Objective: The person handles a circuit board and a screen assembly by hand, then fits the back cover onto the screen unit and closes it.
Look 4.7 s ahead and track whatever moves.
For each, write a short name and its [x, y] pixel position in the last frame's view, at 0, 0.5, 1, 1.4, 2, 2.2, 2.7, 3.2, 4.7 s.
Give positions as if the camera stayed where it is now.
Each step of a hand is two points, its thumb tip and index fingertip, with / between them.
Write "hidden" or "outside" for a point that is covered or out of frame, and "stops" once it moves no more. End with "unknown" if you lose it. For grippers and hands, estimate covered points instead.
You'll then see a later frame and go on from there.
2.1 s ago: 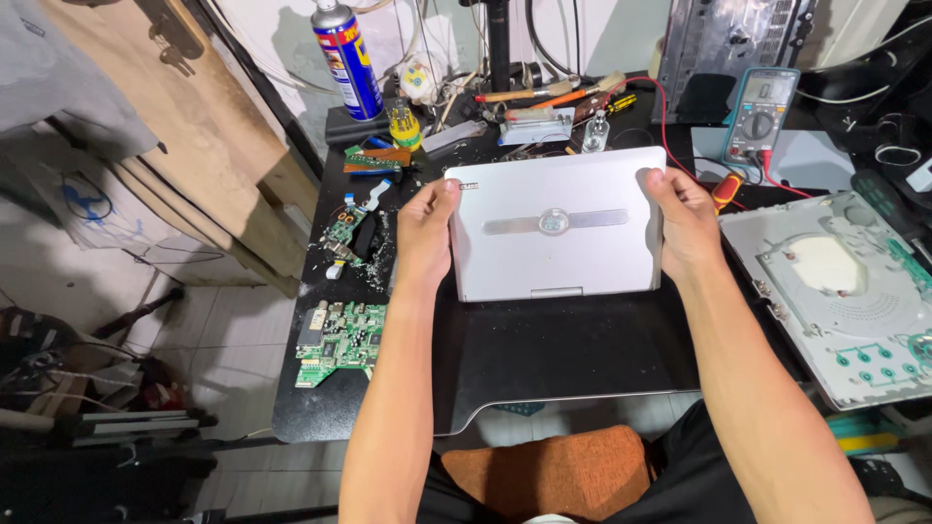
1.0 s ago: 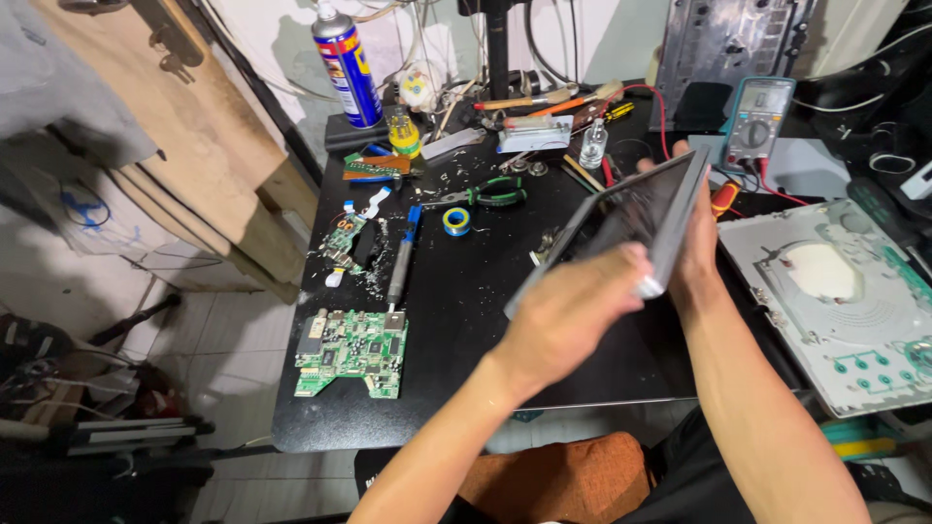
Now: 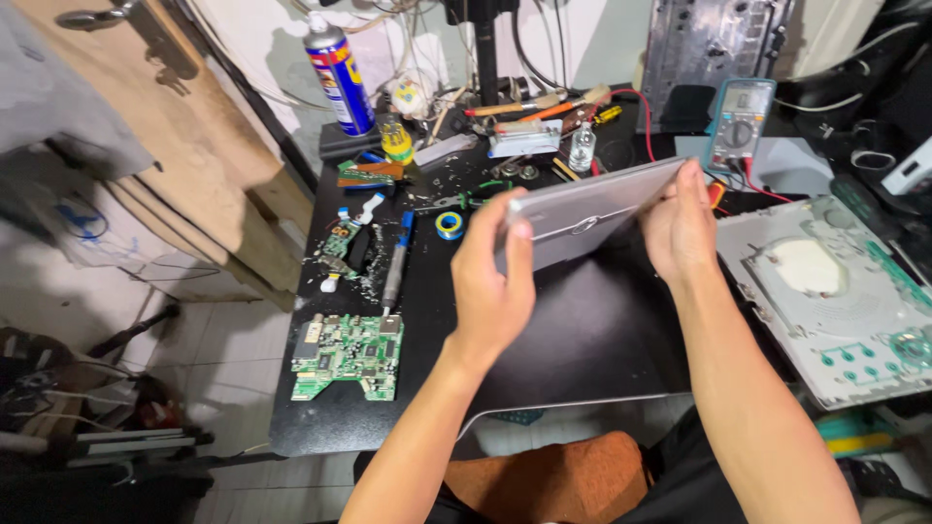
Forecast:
silver back cover: [587, 223] [537, 218] [539, 212] [553, 208] [556, 187] [519, 196] [510, 204] [507, 213] [500, 201]
silver-framed screen unit: [587, 223] [537, 218] [539, 212] [553, 208] [556, 187] [519, 196] [510, 204] [507, 213] [501, 205]
left hand: [525, 227]/[524, 198] [458, 187]/[458, 183] [511, 181]/[488, 153] [577, 168]/[554, 166] [563, 152]/[564, 135] [616, 156]/[605, 123] [634, 129]/[627, 124] [626, 220]/[601, 151] [593, 208]/[602, 183]
right hand: [703, 156]/[669, 172] [638, 160]/[635, 159] [637, 158]/[634, 156] [628, 161]/[627, 157] [636, 178]/[626, 174] [635, 180]/[627, 174] [630, 191]/[623, 180] [614, 190]/[608, 190] [608, 200]/[618, 177]

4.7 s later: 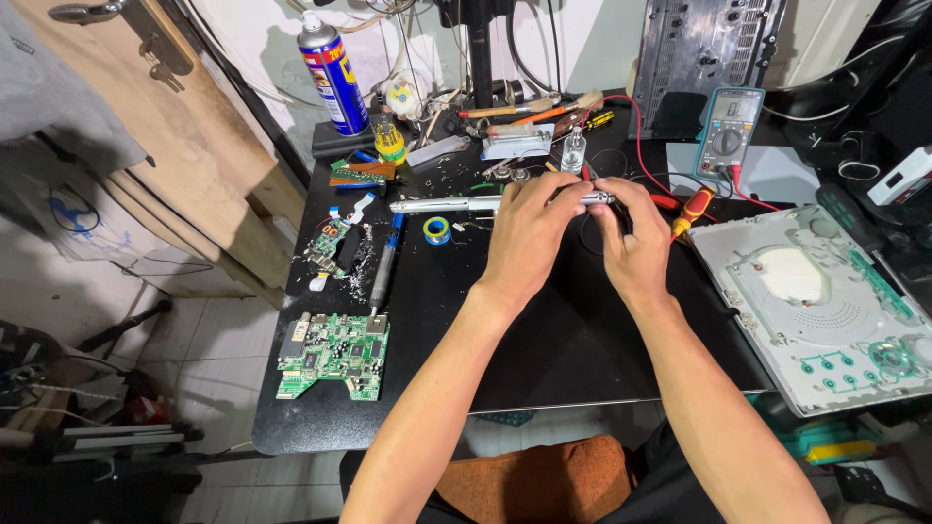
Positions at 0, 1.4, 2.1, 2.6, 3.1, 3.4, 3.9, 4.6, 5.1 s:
silver back cover: [488, 202] [491, 218] [478, 213] [482, 228] [490, 234] [483, 242] [493, 242] [482, 261] [475, 261]
silver-framed screen unit: [488, 207] [491, 234] [478, 219] [481, 242] [492, 243] [485, 248] [492, 247] [481, 267] [474, 266]
left hand: [579, 212]/[588, 187] [576, 223]/[575, 203] [575, 214]/[579, 192] [572, 236]/[576, 217] [603, 252]/[598, 225] [582, 177]/[544, 150] [578, 180]/[555, 159] [573, 212]/[555, 192] [569, 209]/[553, 202]
right hand: [595, 204]/[605, 181] [589, 220]/[589, 189] [585, 214]/[587, 194] [585, 227]/[583, 200] [598, 225]/[581, 210] [592, 223]/[574, 211] [587, 228]/[569, 211] [662, 238]/[642, 220] [652, 228]/[655, 209]

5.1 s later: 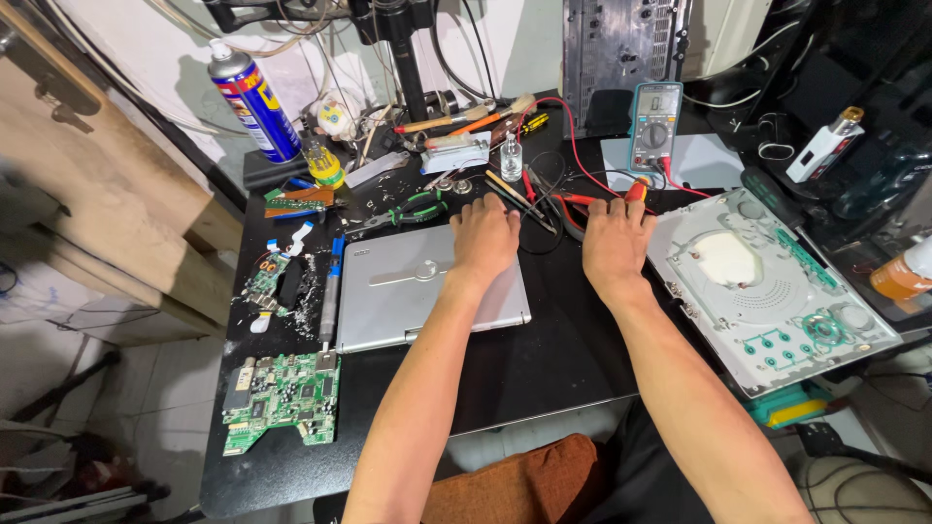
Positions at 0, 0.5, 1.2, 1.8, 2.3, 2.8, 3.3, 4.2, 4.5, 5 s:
silver back cover: [428, 279] [419, 267] [434, 241] [431, 245] [426, 250] [422, 248] [420, 242] [425, 247] [424, 245] [431, 233]
silver-framed screen unit: [428, 284] [419, 270] [434, 243] [431, 246] [427, 250] [422, 248] [420, 243] [426, 247] [426, 245] [432, 233]
small flat gray pry tool: hidden [576, 197] [543, 217] [547, 216] [543, 225] [540, 235] [537, 234] [543, 221] [545, 203] [556, 233]
red and yellow screwdriver: [636, 192] [636, 192] [636, 192] [636, 192] [636, 192] [636, 192] [636, 192] [636, 192] [636, 192] [624, 210]
left hand: [516, 216]/[499, 210] [505, 176]/[498, 180] [523, 192]/[526, 163] [537, 203]/[539, 176] [536, 217]/[530, 188] [521, 229]/[527, 185] [521, 227]/[514, 184] [531, 238]/[517, 191] [527, 235]/[515, 197] [530, 209]/[513, 166]
right hand: [598, 225]/[599, 206] [591, 215]/[593, 200] [546, 228]/[542, 223] [556, 219]/[547, 222] [552, 232]/[551, 230] [542, 244]/[545, 246] [538, 245]/[544, 247] [551, 218]/[551, 220] [550, 207]/[551, 215] [553, 232]/[554, 205]

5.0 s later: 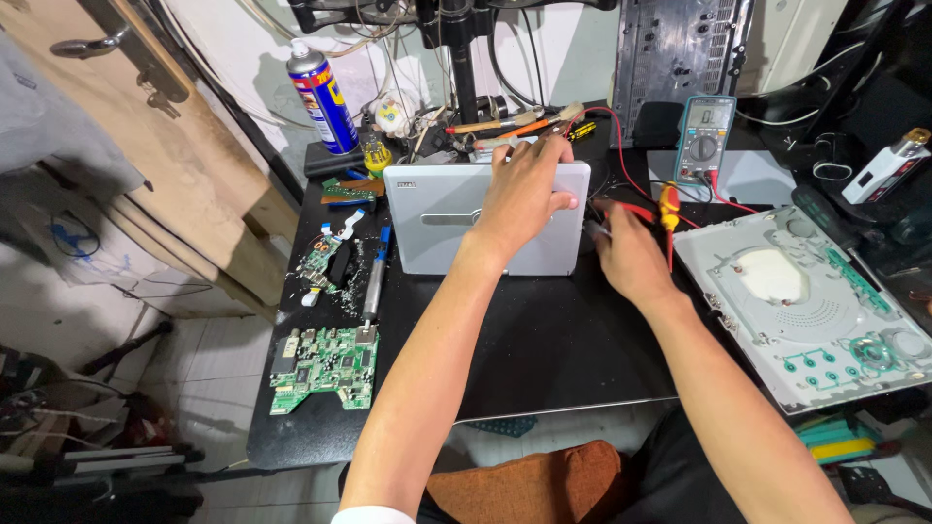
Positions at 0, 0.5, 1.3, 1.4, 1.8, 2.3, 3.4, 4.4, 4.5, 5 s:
silver back cover: [479, 218] [482, 206] [503, 227] [504, 235] [503, 245] [501, 250] [504, 248] [501, 245] [501, 242] [505, 229]
silver-framed screen unit: [479, 220] [481, 199] [486, 222] [487, 229] [484, 235] [469, 245] [481, 275] stops
left hand: [577, 203]/[565, 159] [574, 184]/[562, 142] [469, 203]/[442, 188] [466, 208]/[442, 198] [460, 210]/[443, 213] [453, 206]/[439, 217] [417, 208]/[406, 222] [411, 223]/[403, 219] [409, 223]/[403, 217] [407, 216]/[407, 217]
right hand: [596, 229]/[599, 203] [558, 215]/[584, 190] [576, 209]/[581, 189] [576, 212]/[578, 194] [573, 216]/[578, 194] [566, 218]/[573, 198] [577, 216]/[577, 206] [576, 222]/[579, 210] [583, 215]/[578, 205] [595, 201]/[587, 199]

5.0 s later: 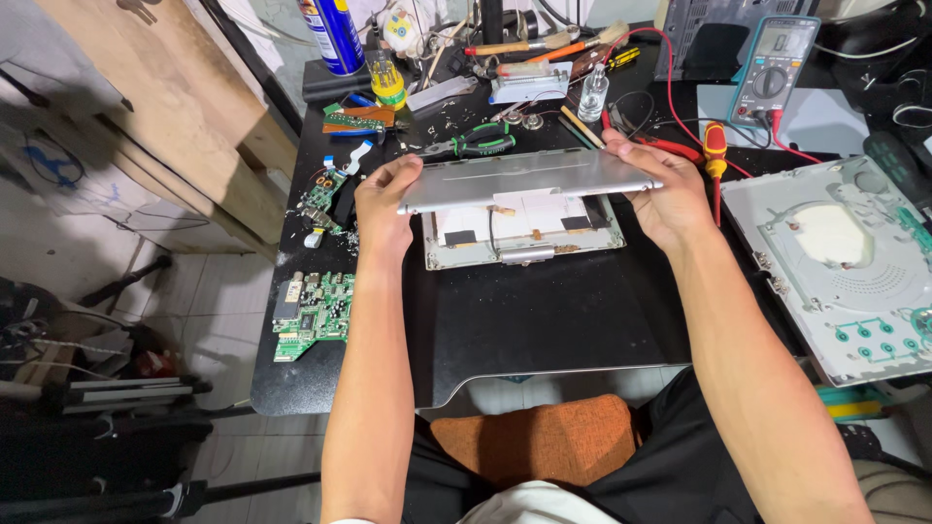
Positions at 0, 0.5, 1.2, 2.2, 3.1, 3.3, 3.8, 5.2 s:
silver back cover: [524, 176] [522, 172] [526, 139] [519, 172] [510, 179] [510, 181] [498, 178] [456, 119]
left hand: [415, 158]/[415, 160] [410, 158]/[414, 162] [407, 140]/[406, 132] [405, 147]/[406, 141] [406, 151]/[407, 144] [408, 150]/[409, 143] [391, 150]/[395, 144] [334, 155]/[340, 141]
right hand: [628, 147]/[618, 144] [628, 140]/[608, 140] [647, 123]/[650, 113] [633, 139]/[649, 118] [622, 151]/[633, 145] [624, 156]/[632, 145] [612, 146]/[621, 139] [586, 96]/[598, 80]

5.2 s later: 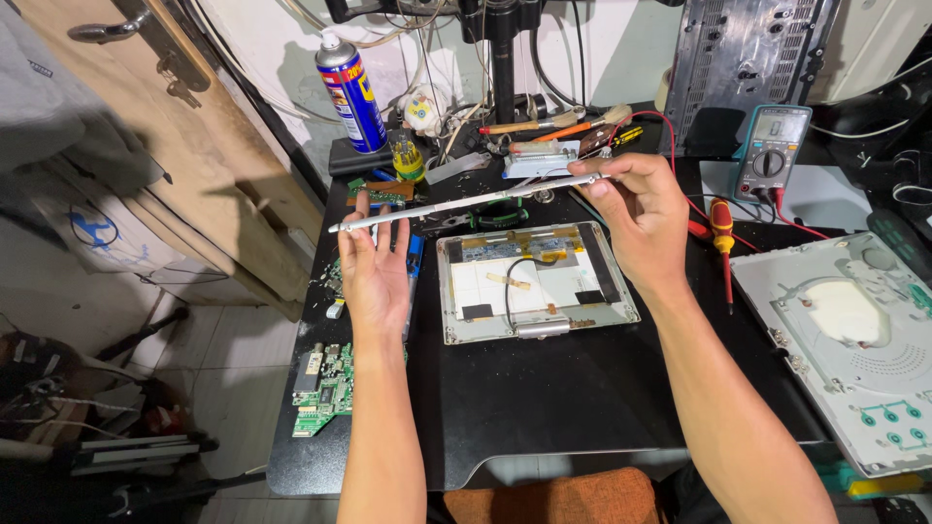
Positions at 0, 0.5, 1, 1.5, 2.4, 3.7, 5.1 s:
silver back cover: [473, 201] [484, 200] [493, 201] [507, 199] [508, 199] [533, 256] [531, 267]
left hand: [355, 230]/[362, 215] [378, 236]/[364, 214] [369, 233]/[371, 223] [397, 238]/[391, 225] [402, 238]/[403, 223] [444, 244]/[428, 209] [448, 252]/[434, 222]
right hand: [597, 185]/[608, 171] [612, 184]/[620, 170] [617, 187]/[625, 171] [630, 183]/[643, 172] [641, 187]/[657, 174] [618, 246]/[625, 232] [613, 255]/[613, 246]

